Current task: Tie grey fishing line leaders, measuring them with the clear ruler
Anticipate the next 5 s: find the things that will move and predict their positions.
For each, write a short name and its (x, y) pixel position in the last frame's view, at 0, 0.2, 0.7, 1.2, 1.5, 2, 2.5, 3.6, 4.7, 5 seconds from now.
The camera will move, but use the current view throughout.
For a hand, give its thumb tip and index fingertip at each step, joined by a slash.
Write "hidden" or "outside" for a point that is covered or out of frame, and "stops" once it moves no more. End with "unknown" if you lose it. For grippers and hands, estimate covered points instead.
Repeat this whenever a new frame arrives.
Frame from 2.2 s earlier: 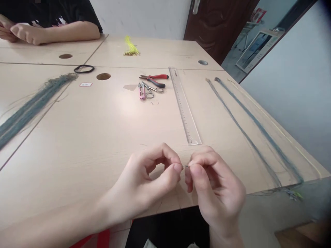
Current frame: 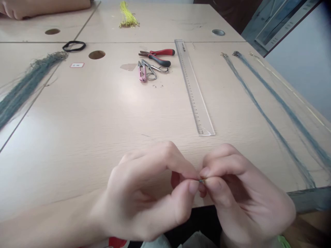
right hand: (204, 177)/(203, 187) (202, 181)/(202, 186) (200, 182)/(201, 183) (218, 182)/(207, 178) (220, 169)/(206, 193) (215, 168)/(213, 191) (206, 174)/(212, 193) (203, 176)/(205, 187) (201, 181)/(203, 186) (201, 178)/(203, 187)

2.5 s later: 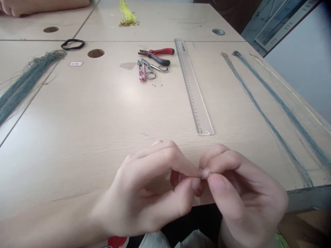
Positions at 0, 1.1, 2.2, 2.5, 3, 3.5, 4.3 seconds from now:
left hand: (198, 185)/(203, 193) (197, 184)/(204, 195) (197, 185)/(199, 193) (199, 186)/(197, 193) (195, 184)/(199, 196) (189, 180)/(200, 193) (193, 183)/(203, 196)
right hand: (205, 172)/(211, 191) (202, 175)/(204, 185) (200, 179)/(201, 184) (199, 176)/(202, 186) (216, 166)/(211, 200) (211, 169)/(213, 199) (210, 173)/(213, 200)

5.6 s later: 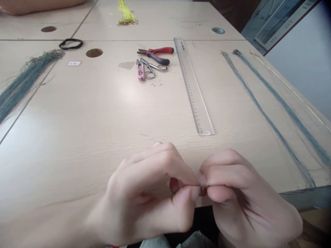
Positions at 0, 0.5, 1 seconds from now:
grey fishing line leader with hook: (203, 187) (203, 188) (198, 175)
left hand: (194, 188)/(200, 199) (195, 193)/(199, 202) (190, 175)/(189, 189)
right hand: (208, 186)/(198, 191) (206, 186)/(197, 191) (201, 172)/(194, 175)

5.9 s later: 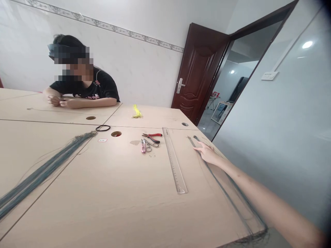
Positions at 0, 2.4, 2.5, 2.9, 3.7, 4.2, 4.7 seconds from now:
thicker blue-grey bundle of leaders: (233, 183) (233, 183) (233, 183) (233, 183) (233, 183) (233, 183) (227, 172)
right hand: (196, 153)/(194, 148) (226, 186)/(216, 184) (233, 191)/(219, 191) (251, 207)/(227, 203) (254, 230)/(256, 229) (255, 235)/(254, 240) (282, 234)/(259, 225)

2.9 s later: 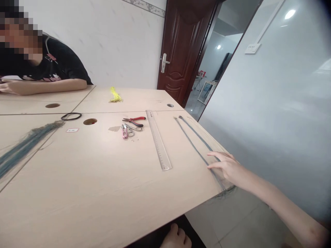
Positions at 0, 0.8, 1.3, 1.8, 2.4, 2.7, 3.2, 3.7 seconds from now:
thicker blue-grey bundle of leaders: (204, 143) (204, 143) (204, 143) (209, 147) stops
left hand: outside/(185, 244) outside outside outside outside stops
right hand: (226, 171)/(206, 172) (226, 188)/(228, 187) (226, 192)/(226, 195) (246, 187)/(230, 183) (247, 188)/(231, 183) (238, 193)/(234, 194) (221, 194)/(229, 207) (242, 190)/(247, 197)

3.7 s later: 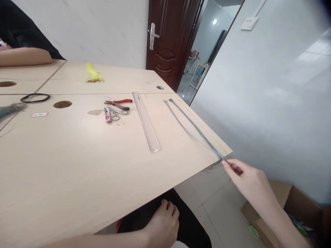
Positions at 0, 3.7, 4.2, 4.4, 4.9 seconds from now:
thin bundle of grey leaders: (190, 132) (185, 124) stops
left hand: (175, 230)/(176, 217) outside unknown

